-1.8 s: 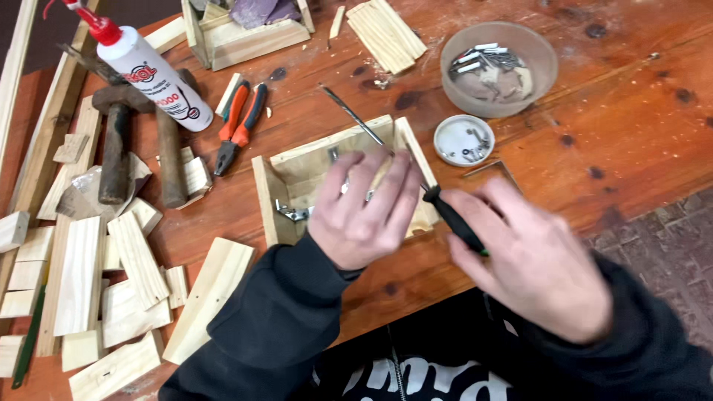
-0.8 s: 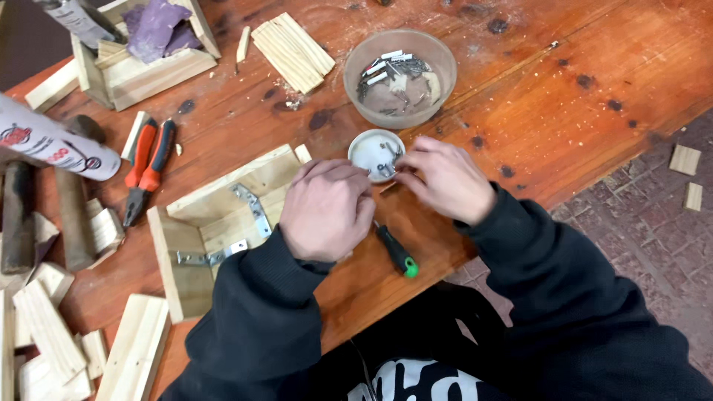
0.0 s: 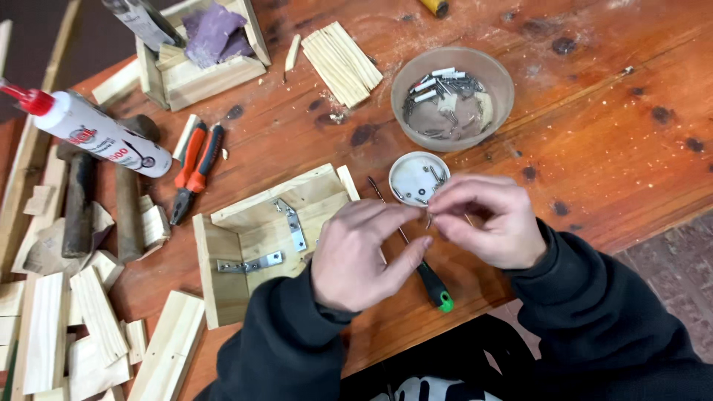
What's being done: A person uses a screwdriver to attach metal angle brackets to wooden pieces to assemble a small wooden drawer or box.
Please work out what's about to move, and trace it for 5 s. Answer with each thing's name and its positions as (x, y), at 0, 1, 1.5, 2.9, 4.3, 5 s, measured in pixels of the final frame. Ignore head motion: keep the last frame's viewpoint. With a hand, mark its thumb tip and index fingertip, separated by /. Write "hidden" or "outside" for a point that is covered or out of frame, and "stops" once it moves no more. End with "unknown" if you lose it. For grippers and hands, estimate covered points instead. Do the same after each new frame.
black and green screwdriver: (422, 266) (422, 266) (422, 266) (422, 266) (466, 236) (269, 229)
left hand: (423, 242)/(422, 218) (318, 275)/(280, 256) (325, 287)/(286, 254) (327, 287)/(289, 256) (334, 250)/(346, 234) (279, 254)/(290, 236)
right hand: (432, 217)/(427, 212) (287, 235)/(282, 241) (302, 241)/(303, 241) (293, 246)/(310, 235) (473, 258)/(473, 236) (218, 247)/(211, 197)

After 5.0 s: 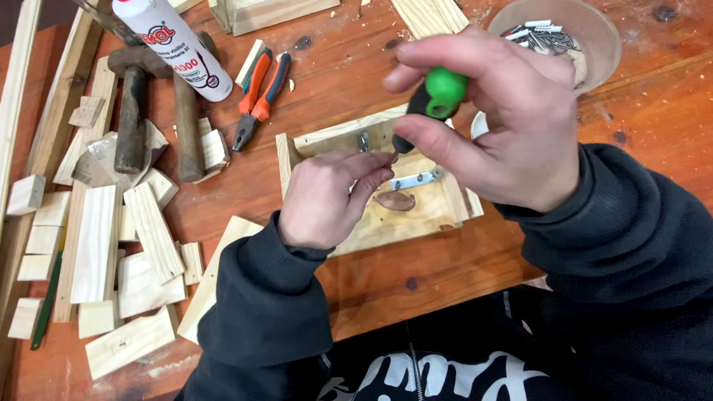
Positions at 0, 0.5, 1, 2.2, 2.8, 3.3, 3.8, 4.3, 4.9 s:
black and green screwdriver: (409, 131) (372, 118) (374, 116) (378, 122) (375, 122) (371, 112) (370, 121) (358, 122) (366, 127)
left hand: (390, 172)/(396, 157) (377, 155)/(379, 146) (376, 155)/(378, 148) (380, 155)/(382, 148) (380, 157)/(382, 154) (382, 158)/(384, 156) (380, 155)/(375, 165) (372, 155)/(369, 167) (375, 157)/(377, 160)
right hand: (392, 125)/(410, 59) (358, 86)/(353, 27) (369, 83)/(347, 30) (344, 91)/(370, 51) (346, 98)/(359, 46) (344, 115)/(378, 50) (351, 99)/(349, 51) (356, 98)/(323, 50) (363, 100)/(339, 58)

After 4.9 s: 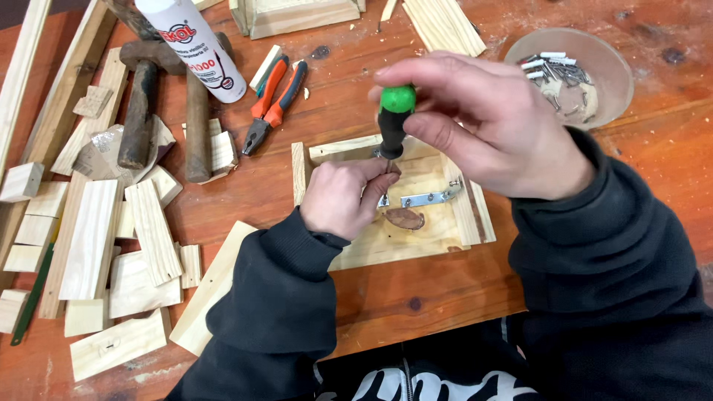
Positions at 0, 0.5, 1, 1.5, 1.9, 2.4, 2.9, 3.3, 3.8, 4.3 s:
black and green screwdriver: (391, 145) (389, 143) (380, 145) (385, 150) (383, 148) (379, 145) (385, 147) (392, 138) (378, 149) (382, 158)
left hand: (393, 174)/(394, 176) (393, 174)/(390, 180) (389, 174)/(375, 192) (388, 177)/(394, 182) (389, 178)/(396, 177) (388, 179)/(388, 180) (390, 179)/(384, 189) (388, 182)/(386, 187) (385, 183)/(389, 182) (383, 193)/(375, 181)
right hand: (400, 121)/(381, 78) (375, 112)/(405, 64) (375, 133)/(371, 83) (387, 138)/(381, 88) (378, 140)/(388, 79) (362, 125)/(382, 68) (371, 133)/(381, 69) (357, 126)/(374, 99) (367, 140)/(358, 94) (362, 133)/(374, 112)

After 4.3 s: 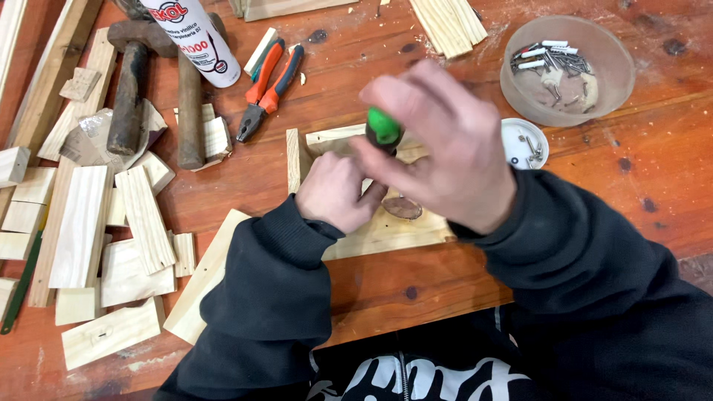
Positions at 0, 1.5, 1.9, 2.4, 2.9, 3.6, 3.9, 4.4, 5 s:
black and green screwdriver: (383, 143) (382, 122) (391, 135) (627, 265) (538, 232) (491, 211) (500, 209) stops
open wooden box with metal brackets: (391, 190) (391, 190) (391, 190) (391, 190) (391, 190) (391, 190) (396, 180) (378, 121) (374, 110)
left hand: (382, 180)/(375, 168) (388, 171)/(388, 174) (388, 176)/(379, 180) (458, 201)/(472, 194) (522, 166)/(534, 152) (409, 253)/(411, 223) (397, 237)/(408, 216) (381, 182)/(398, 157) (369, 232)/(364, 194)
right hand: (364, 114)/(378, 91) (369, 126)/(364, 76) (365, 131)/(390, 83) (686, 312)/outside (533, 238)/(544, 225) (490, 223)/(492, 207) (505, 234)/(499, 228) (444, 254)/(447, 248) (405, 274)/(404, 260)

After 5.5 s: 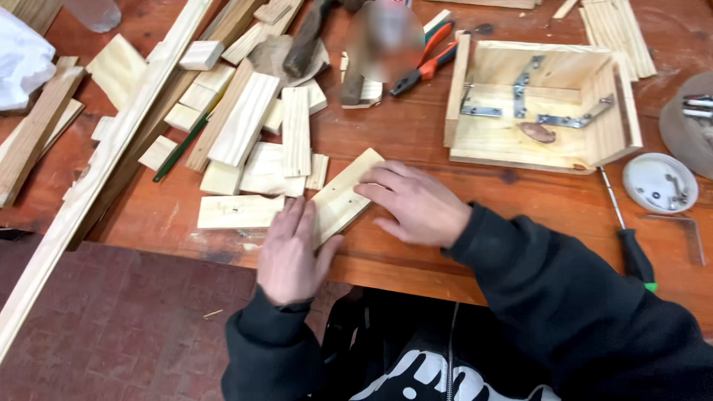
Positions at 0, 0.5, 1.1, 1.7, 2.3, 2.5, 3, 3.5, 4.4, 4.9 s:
wooden plank with two drilled holes: (344, 198) (350, 205) (531, 206) (600, 203) (643, 178) (643, 178) (560, 195) (530, 229) (518, 235) (517, 234)
metal angle bracket: (688, 221) (688, 221) (688, 221) (688, 221) (694, 222) (692, 230) (583, 210) (557, 216) (524, 233) (523, 231)
left hand: (338, 235)/(310, 203) (348, 237)/(320, 198) (490, 232)/(499, 184) (582, 253)/(605, 215) (648, 216)/(641, 210) (683, 196)/(678, 200) (540, 220)/(541, 171) (528, 250)/(528, 178) (507, 253)/(509, 190) (510, 256)/(505, 189)
right hand: (373, 220)/(363, 196) (366, 229)/(355, 177) (520, 238)/(546, 189) (621, 234)/(637, 214) (712, 235)/outside outside (593, 220)/(606, 201) (570, 225)/(575, 214) (545, 240)/(542, 227) (545, 236)/(545, 222)

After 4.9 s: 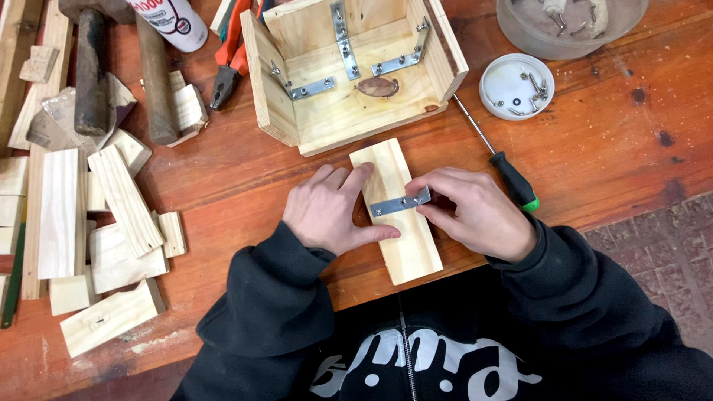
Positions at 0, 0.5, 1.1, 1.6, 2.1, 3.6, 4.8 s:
wooden plank with two drilled holes: (396, 212) (395, 212) (397, 206) (405, 197) (415, 189) (406, 187) (406, 187)
metal angle bracket: (403, 203) (400, 200) (403, 195) (403, 188) (408, 182) (406, 169) (406, 169)
left hand: (397, 237)/(369, 167) (397, 238)/(381, 199) (420, 251)/(396, 190) (420, 238)/(388, 186) (434, 221)/(409, 183) (483, 163)/(499, 125) (448, 178)/(445, 181)
right hand: (417, 207)/(409, 194) (420, 204)/(415, 184) (417, 201)/(415, 179) (428, 229)/(431, 200) (442, 220)/(440, 201) (526, 102)/(519, 96) (472, 183)/(465, 156)

